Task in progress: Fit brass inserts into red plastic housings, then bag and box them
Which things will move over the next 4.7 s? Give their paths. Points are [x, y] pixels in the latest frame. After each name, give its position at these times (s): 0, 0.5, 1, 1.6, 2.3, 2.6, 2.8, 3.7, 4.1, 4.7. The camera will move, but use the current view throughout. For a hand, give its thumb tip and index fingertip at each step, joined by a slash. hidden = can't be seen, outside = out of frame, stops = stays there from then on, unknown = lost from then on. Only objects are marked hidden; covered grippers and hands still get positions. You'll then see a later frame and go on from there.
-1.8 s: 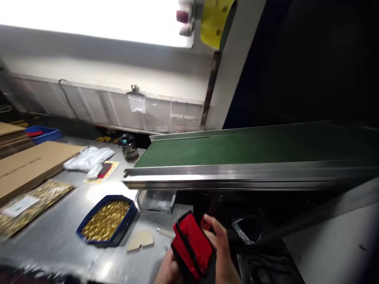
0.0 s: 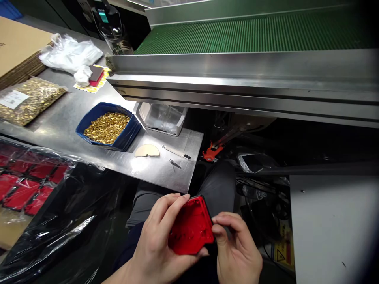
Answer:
red and black plastic housing: [191, 226] [189, 219] [186, 215] [194, 227] [148, 190] [138, 195] [136, 197] [138, 201] stops
small metal nail clipper: [175, 165] [175, 165] [175, 165] [175, 165] [172, 164] [175, 167] [181, 191] [176, 209] [176, 208] [174, 250]
left hand: [205, 251]/[188, 198] [200, 238]/[184, 193] [197, 232]/[182, 190] [202, 249]/[196, 200] [135, 184]/[153, 177] [116, 188]/[146, 178] [107, 190]/[145, 178] [108, 202]/[146, 175] [107, 205]/[143, 174] [111, 203]/[146, 175]
right hand: [215, 225]/[216, 222] [239, 225]/[226, 216] [233, 223]/[222, 216] [203, 215]/[201, 193] [173, 172]/[175, 165] [175, 171]/[175, 169] [180, 193]/[177, 186] [184, 219]/[179, 209] [185, 218]/[179, 209] [179, 248]/[173, 246]

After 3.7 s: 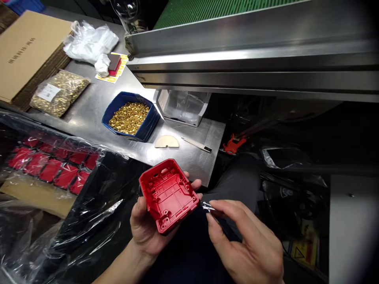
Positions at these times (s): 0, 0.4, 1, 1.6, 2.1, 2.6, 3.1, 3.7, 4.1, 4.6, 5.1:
red and black plastic housing: [169, 196] [167, 195] [169, 194] [172, 200] [173, 205] [172, 209] [171, 209] [186, 219] [202, 275] [203, 276] [201, 279]
small metal nail clipper: [212, 209] [211, 207] [216, 255] [222, 201] [222, 219] [223, 225] [221, 223] [223, 217] [213, 262] [212, 244] [202, 249]
left hand: [142, 195]/[173, 168] [141, 198]/[170, 167] [143, 195]/[172, 168] [143, 212]/[173, 170] [133, 202]/[179, 177] [135, 210]/[178, 179] [136, 214]/[177, 179] [163, 265]/[174, 190] [199, 283]/[219, 216] [196, 273]/[219, 228] [201, 278]/[223, 233]
right hand: [216, 217]/[213, 208] [217, 216]/[212, 207] [213, 247]/[208, 245] [221, 203]/[215, 197] [216, 216]/[215, 205] [216, 219]/[215, 210] [216, 220]/[214, 214] [220, 213]/[213, 206] [212, 253]/[204, 250] [221, 246]/[213, 236] [221, 254]/[208, 239]

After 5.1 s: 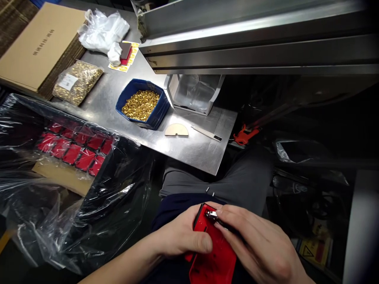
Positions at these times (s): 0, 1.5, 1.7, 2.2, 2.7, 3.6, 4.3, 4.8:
red and black plastic housing: [212, 248] [215, 246] [214, 248] [213, 247] [215, 251] [211, 241] [187, 193] [178, 172]
small metal nail clipper: [216, 218] [225, 222] [218, 221] [217, 224] [219, 224] [243, 174] [204, 145] [194, 145]
left hand: [214, 244]/[234, 213] [212, 258]/[225, 210] [217, 268]/[227, 211] [221, 275]/[226, 212] outside/[226, 216] [194, 234]/[218, 198] [170, 176]/[195, 177] [180, 189]/[175, 158]
right hand: [231, 231]/[219, 215] [229, 234]/[230, 224] [222, 231]/[220, 223] [221, 234]/[218, 222] [225, 234]/[217, 224] [236, 176]/[242, 170] [204, 147]/[204, 143] [179, 194]/[179, 192]

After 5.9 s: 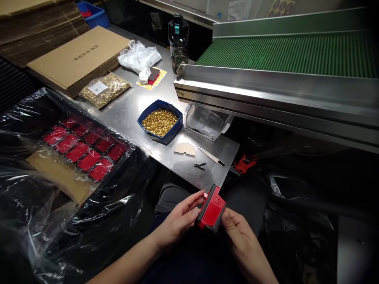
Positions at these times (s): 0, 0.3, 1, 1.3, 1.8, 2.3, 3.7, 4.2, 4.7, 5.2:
red and black plastic housing: [211, 209] [209, 204] [213, 225] [219, 224] [219, 224] [218, 217] [216, 222] [177, 214] [182, 228] [179, 225]
cream half-round pad: [185, 149] [185, 149] [185, 149] [185, 149] [185, 149] [185, 149] [185, 149] [185, 149] [186, 149] [211, 163]
left hand: [200, 208]/[206, 192] [198, 205]/[204, 188] [214, 246]/[217, 200] [206, 227]/[221, 207] [209, 229]/[221, 203] [204, 221]/[218, 203] [207, 211]/[210, 199] [161, 188]/[183, 183] [174, 199]/[191, 199] [173, 196]/[189, 200]
right hand: [222, 212]/[206, 212] [208, 235]/[200, 211] [226, 220]/[213, 216] [230, 240]/[215, 236] [228, 237]/[213, 227] [210, 224]/[208, 205] [226, 223]/[215, 223] [209, 184]/[205, 190] [194, 149]/[195, 146] [206, 165]/[206, 161]

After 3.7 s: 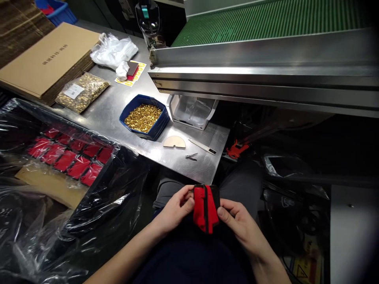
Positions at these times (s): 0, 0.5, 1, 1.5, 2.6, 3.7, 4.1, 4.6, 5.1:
red and black plastic housing: [206, 208] [167, 207] [176, 219] [173, 216] [186, 223] [186, 227] [186, 229] [186, 228] [188, 225]
cream half-round pad: [175, 142] [175, 142] [174, 142] [200, 152] [194, 239] [195, 241] [201, 248] [204, 248] [205, 243]
left hand: [195, 199]/[202, 188] [148, 183]/[171, 175] [165, 193]/[183, 190] [164, 190]/[181, 191] [184, 195]/[197, 202] [186, 197]/[199, 209] [184, 197]/[198, 208] [185, 196]/[198, 207] [188, 195]/[197, 207]
right hand: [215, 208]/[205, 210] [199, 173]/[196, 180] [182, 141]/[183, 138] [194, 155]/[194, 151] [202, 250]/[198, 249] [198, 252]/[198, 256] [201, 247]/[200, 251] [201, 245]/[196, 245] [202, 240]/[196, 235]

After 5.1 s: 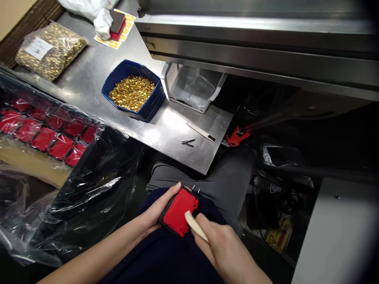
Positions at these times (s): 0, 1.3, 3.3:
red and black plastic housing: [179, 211] [177, 210] [147, 188]
cream half-round pad: [196, 226] [197, 224] [161, 123]
orange air blow gun: [238, 137] [238, 137] [202, 210]
left hand: [181, 182]/[191, 194] [181, 182]/[190, 191] [129, 181]/[138, 166]
right hand: [193, 226]/[188, 221] [191, 227]/[190, 229] [216, 209]/[210, 206]

